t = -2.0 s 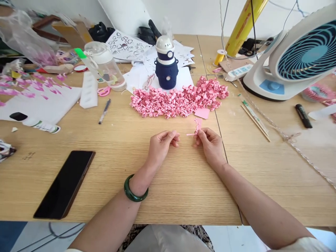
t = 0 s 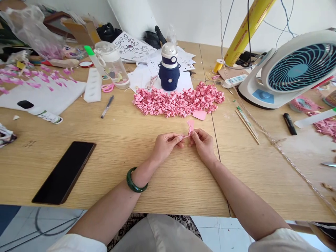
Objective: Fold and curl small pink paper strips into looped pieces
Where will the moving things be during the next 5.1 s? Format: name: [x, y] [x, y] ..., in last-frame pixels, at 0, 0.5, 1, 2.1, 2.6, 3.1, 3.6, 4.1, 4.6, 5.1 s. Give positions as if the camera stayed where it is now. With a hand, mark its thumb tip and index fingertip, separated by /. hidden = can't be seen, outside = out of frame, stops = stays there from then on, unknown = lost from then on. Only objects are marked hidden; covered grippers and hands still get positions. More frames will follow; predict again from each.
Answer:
left hand: [184, 136]/[184, 139] [184, 138]/[180, 142] [185, 138]/[179, 142] [183, 136]/[184, 138] [185, 137]/[182, 140] [184, 137]/[185, 140] [185, 138]/[181, 143] [187, 139]/[177, 145] [186, 135]/[186, 136] [183, 132]/[184, 137]

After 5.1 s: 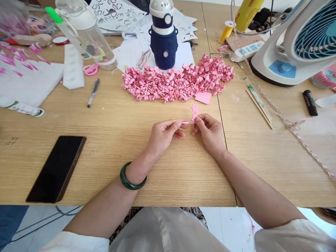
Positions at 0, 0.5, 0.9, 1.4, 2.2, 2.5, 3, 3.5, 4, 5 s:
fringed pink paper strip: [195, 114] [193, 115] [197, 113] [185, 122] [198, 117] [197, 118] [197, 117] [197, 117] [196, 118] [192, 117]
left hand: [185, 119]/[186, 124] [188, 124]/[182, 131] [178, 113]/[181, 122] [186, 121]/[185, 126] [187, 122]/[186, 126] [186, 125]/[186, 127] [185, 122]/[186, 126] [186, 124]/[187, 126] [187, 125]/[184, 128] [189, 125]/[179, 129]
right hand: [193, 115]/[194, 123] [192, 117]/[192, 124] [195, 114]/[195, 122] [188, 123]/[186, 124] [185, 123]/[189, 127] [185, 123]/[188, 127] [185, 123]/[188, 127] [185, 123]/[188, 126] [184, 124]/[187, 126] [192, 118]/[189, 129]

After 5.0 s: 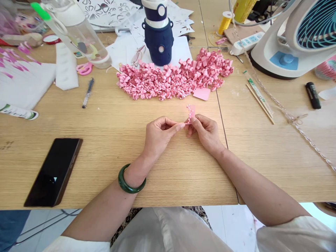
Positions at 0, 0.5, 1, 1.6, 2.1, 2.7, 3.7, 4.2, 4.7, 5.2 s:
left hand: [188, 123]/[178, 128] [177, 113]/[181, 121] [183, 120]/[185, 124] [183, 121]/[181, 127] [186, 123]/[179, 128] [183, 119]/[184, 124] [188, 124]/[181, 129] [184, 121]/[187, 124] [186, 123]/[183, 128] [186, 124]/[180, 129]
right hand: [190, 115]/[188, 127] [193, 113]/[190, 125] [192, 113]/[190, 126] [189, 115]/[188, 126] [188, 116]/[188, 126] [193, 112]/[191, 123] [189, 115]/[189, 124] [195, 110]/[193, 122] [193, 111]/[192, 123] [191, 113]/[191, 124]

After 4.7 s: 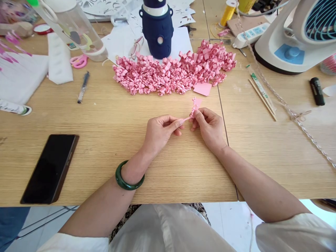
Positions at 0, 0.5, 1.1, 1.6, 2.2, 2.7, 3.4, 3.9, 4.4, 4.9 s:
left hand: [186, 119]/[183, 124] [186, 120]/[180, 126] [185, 119]/[186, 121] [185, 117]/[182, 123] [187, 118]/[179, 125] [179, 110]/[182, 119] [185, 117]/[185, 121] [185, 118]/[183, 123] [186, 118]/[178, 125] [183, 118]/[182, 122]

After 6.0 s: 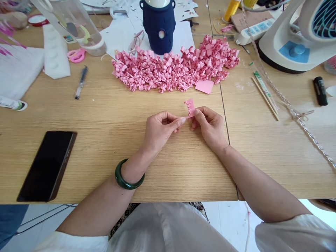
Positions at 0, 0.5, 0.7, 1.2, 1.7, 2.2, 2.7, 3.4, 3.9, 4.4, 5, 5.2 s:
fringed pink paper strip: [190, 109] [192, 108] [197, 105] [195, 106] [188, 113] [180, 115] [180, 116] [179, 115] [178, 115] [177, 117] [175, 117] [174, 116]
left hand: [189, 117]/[179, 123] [190, 117]/[182, 122] [185, 114]/[183, 119] [189, 116]/[185, 118] [184, 112]/[175, 92] [181, 109]/[178, 110] [179, 110]/[178, 114] [179, 109]/[177, 114] [179, 109]/[178, 113] [179, 109]/[180, 114] [177, 107]/[178, 112] [176, 106]/[177, 111]
right hand: [193, 106]/[191, 119] [185, 116]/[186, 120] [189, 111]/[190, 117] [186, 113]/[189, 120] [183, 121]/[189, 127] [184, 119]/[186, 122] [185, 115]/[184, 125] [184, 116]/[183, 123] [184, 116]/[185, 122] [185, 117]/[189, 124] [185, 114]/[183, 122] [185, 114]/[183, 123]

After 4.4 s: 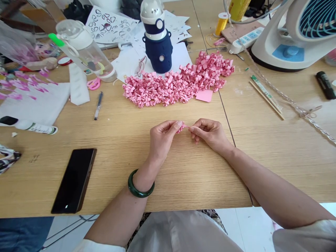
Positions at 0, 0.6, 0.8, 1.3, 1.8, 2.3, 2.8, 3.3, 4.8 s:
fringed pink paper strip: [181, 127] [179, 127] [179, 127] [180, 128] [183, 130] [180, 129] [182, 130] [178, 127] [197, 120]
left hand: [183, 120]/[184, 124] [181, 119]/[182, 123] [180, 118]/[181, 122] [181, 119]/[183, 123] [186, 123]/[187, 126] [183, 120]/[183, 124] [185, 122]/[185, 127] [179, 118]/[179, 120] [194, 128]/[191, 128]
right hand: [188, 128]/[193, 133] [189, 124]/[188, 131] [189, 125]/[187, 132] [188, 127]/[193, 132] [187, 128]/[197, 134] [197, 116]/[191, 128] [188, 125]/[190, 131] [190, 124]/[187, 124] [191, 124]/[192, 127]

